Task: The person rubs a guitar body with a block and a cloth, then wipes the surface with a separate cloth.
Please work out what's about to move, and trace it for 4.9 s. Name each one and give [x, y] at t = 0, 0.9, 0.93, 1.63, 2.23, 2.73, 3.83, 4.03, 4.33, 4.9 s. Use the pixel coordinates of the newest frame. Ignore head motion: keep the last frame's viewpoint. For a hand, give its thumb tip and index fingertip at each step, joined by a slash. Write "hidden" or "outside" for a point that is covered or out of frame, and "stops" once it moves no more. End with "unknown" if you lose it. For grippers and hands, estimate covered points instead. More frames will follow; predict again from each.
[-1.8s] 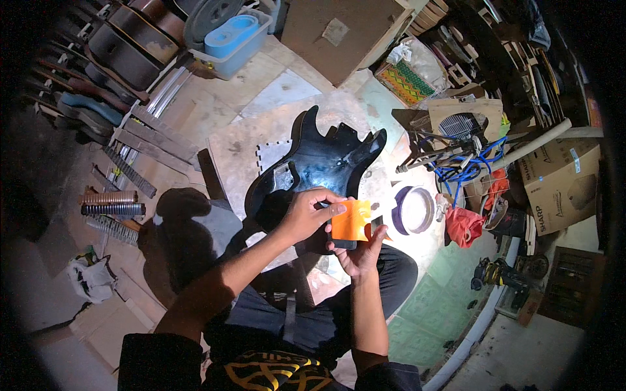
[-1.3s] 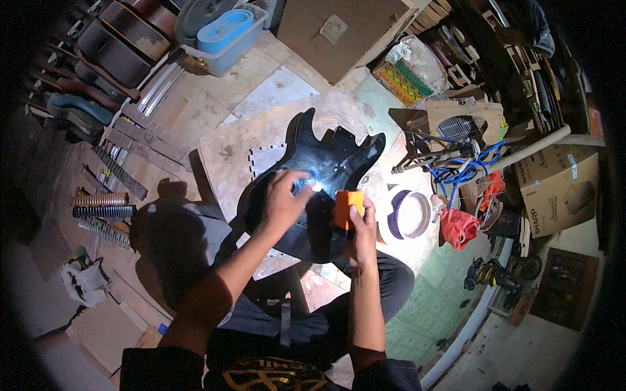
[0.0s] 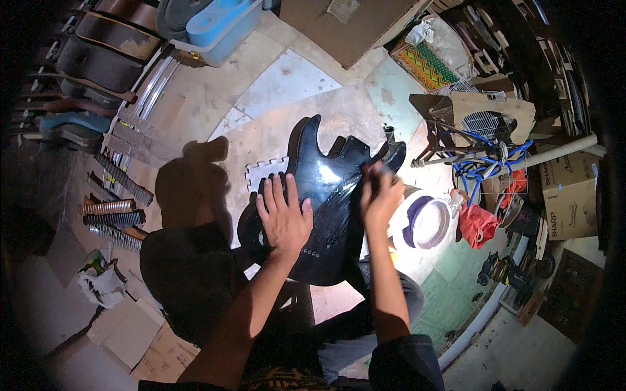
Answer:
orange sanding sheet: [369, 170] [367, 167] [366, 168] [351, 197] [335, 223] [339, 207] [340, 211] [329, 261] [335, 264] [338, 213]
black sanding block: [378, 172] [376, 168] [363, 188] [354, 215] [349, 227] [351, 209] [350, 214] [342, 265] [335, 274] [348, 216]
right hand: [371, 179]/[380, 167] [368, 180]/[377, 169] [357, 194]/[366, 182] [344, 218]/[351, 207] [338, 232]/[346, 222] [344, 224]/[354, 211] [341, 231]/[352, 220] [331, 262]/[342, 252] [329, 266]/[339, 259] [343, 220]/[355, 208]

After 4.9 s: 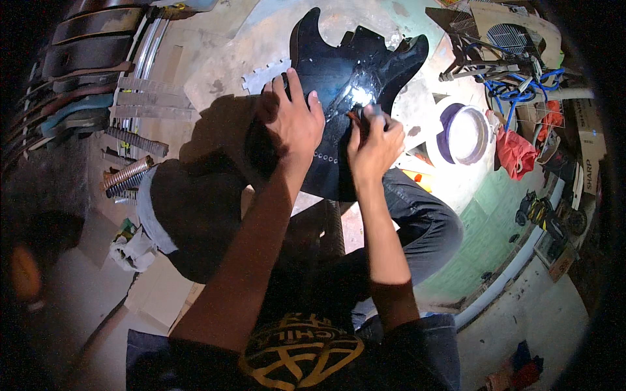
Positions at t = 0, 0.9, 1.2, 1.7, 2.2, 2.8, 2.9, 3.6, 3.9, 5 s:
orange sanding sheet: [352, 115] [354, 182] [351, 161] [351, 175] [368, 71] [390, 74] [420, 46] [449, 79] [467, 104] [451, 149]
black sanding block: [364, 117] [359, 193] [363, 168] [359, 185] [379, 71] [400, 74] [430, 49] [422, 51] [461, 129] [436, 168]
grey wiping cloth: [152, 213] [152, 213] [152, 213] [152, 213] [152, 213] [152, 213] [152, 213] [152, 213] [152, 213] [285, 166]
left hand: [315, 98]/[290, 74] [311, 96]/[287, 72] [310, 97]/[288, 72] [314, 98]/[289, 72] [315, 98]/[293, 74] [314, 102]/[291, 77] [315, 101]/[293, 76] [313, 102]/[291, 78] [306, 93]/[282, 70] [259, 211]/[251, 194]
right hand: [359, 123]/[371, 106] [350, 184]/[360, 172] [357, 164]/[372, 149] [351, 179]/[361, 166] [369, 88]/[378, 74] [398, 80]/[407, 63] [418, 58]/[428, 45] [413, 54]/[427, 41] [477, 100]/[453, 91] [464, 149]/[455, 139]

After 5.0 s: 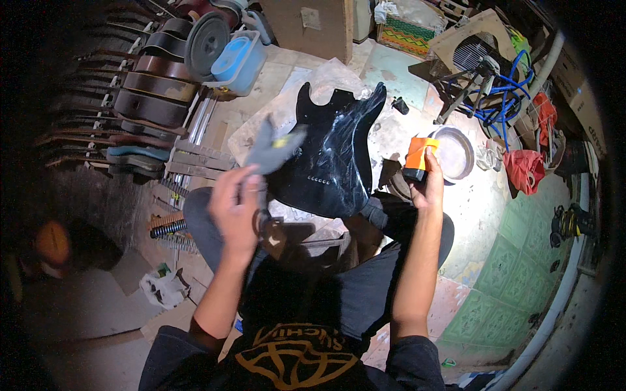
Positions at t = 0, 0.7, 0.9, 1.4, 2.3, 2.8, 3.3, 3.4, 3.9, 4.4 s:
orange sanding sheet: [420, 153] [411, 152] [409, 155] [407, 156] [399, 160] [400, 159] [407, 161] [411, 161] [398, 154] [401, 157]
black sanding block: [413, 174] [406, 173] [405, 175] [404, 177] [400, 146] [401, 145] [407, 182] [408, 182] [396, 175] [401, 178]
grey wiping cloth: [272, 152] [337, 198] [336, 192] [341, 136] [365, 103] [367, 97] [367, 96] [362, 113] [336, 200] [358, 111]
left hand: [257, 179]/[254, 171] [350, 220]/[360, 203] [349, 209]/[358, 190] [356, 151]/[366, 134] [383, 112]/[390, 98] [390, 93]/[387, 91] [379, 100]/[386, 86] [375, 124]/[383, 109] [345, 224]/[360, 206] [371, 119]/[377, 100]
right hand: [428, 147]/[421, 145] [417, 146]/[414, 143] [416, 147]/[412, 144] [413, 149]/[410, 144] [403, 153]/[403, 147] [404, 151]/[403, 146] [411, 154]/[410, 149] [415, 154]/[413, 149] [401, 148]/[401, 143] [403, 151]/[402, 145]

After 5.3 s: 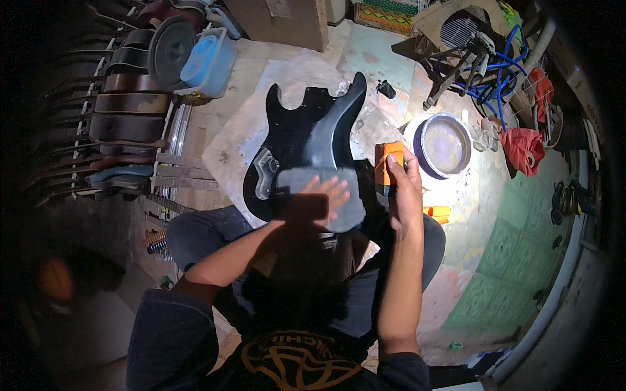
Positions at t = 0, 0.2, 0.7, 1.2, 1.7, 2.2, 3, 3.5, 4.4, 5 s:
black sanding block: [384, 190] [388, 191] [389, 189] [385, 192] [386, 188] [385, 177] [392, 190] [386, 190] [382, 185] [383, 185]
grey wiping cloth: [320, 197] [331, 138] [341, 102] [314, 206] [349, 88] [316, 198] [267, 174] stops
left hand: [334, 215]/[346, 192] [348, 152]/[357, 129] [364, 117]/[373, 99] [315, 207]/[331, 196] [368, 93]/[378, 77] [322, 215]/[337, 197] [348, 195]/[338, 160] [370, 90]/[363, 66] [340, 135]/[339, 108] [351, 181]/[348, 146]

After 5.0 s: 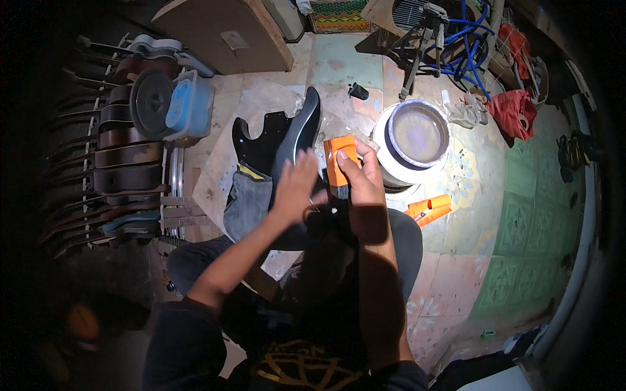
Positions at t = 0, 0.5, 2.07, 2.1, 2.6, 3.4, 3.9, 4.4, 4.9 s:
orange sanding sheet: [340, 159] [343, 162] [352, 164] [355, 163] [354, 199] [331, 246] [312, 226] [322, 233] [318, 241]
black sanding block: [340, 192] [343, 193] [356, 193] [359, 193] [356, 225] [339, 265] [322, 243] [325, 251] [331, 260]
left hand: [326, 192]/[316, 159] [325, 211]/[303, 184] [334, 123]/[320, 94] [334, 135]/[320, 106] [339, 276]/[339, 247] [319, 251]/[321, 234] [303, 227]/[299, 215] [311, 233]/[308, 226] [310, 241]/[313, 229]
right hand: [341, 150]/[347, 138] [343, 154]/[350, 140] [353, 158]/[356, 145] [355, 157]/[357, 144] [364, 192]/[354, 184] [342, 238]/[330, 232] [370, 224]/[357, 216] [326, 246]/[330, 228] [335, 238]/[324, 232]

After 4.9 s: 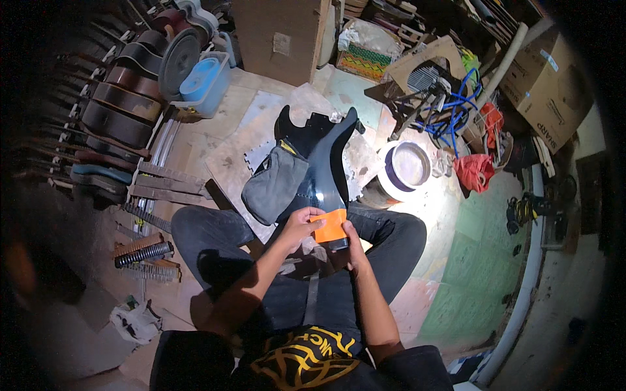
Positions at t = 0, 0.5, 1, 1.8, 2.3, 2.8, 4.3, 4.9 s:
orange sanding sheet: [329, 225] [330, 228] [326, 220] [325, 230] [325, 213] [324, 225] [412, 165] [413, 162]
black sanding block: [336, 243] [342, 244] [335, 240] [340, 228] [330, 226] [335, 225] [409, 166] [418, 153]
grey wiping cloth: [274, 184] [274, 184] [274, 184] [274, 184] [274, 184] [274, 184] [266, 175] [275, 171]
left hand: [324, 222]/[324, 215] [322, 223]/[326, 215] [316, 217]/[315, 210] [320, 221]/[319, 217] [318, 225]/[324, 232] [316, 222]/[328, 227] [278, 170]/[261, 154] [280, 173]/[261, 156]
right hand: [347, 223]/[332, 220] [363, 217]/[338, 216] [352, 222]/[333, 217] [345, 225]/[338, 209] [322, 235]/[341, 211] [329, 232]/[348, 210] [406, 171]/[414, 154] [412, 152]/[415, 147]

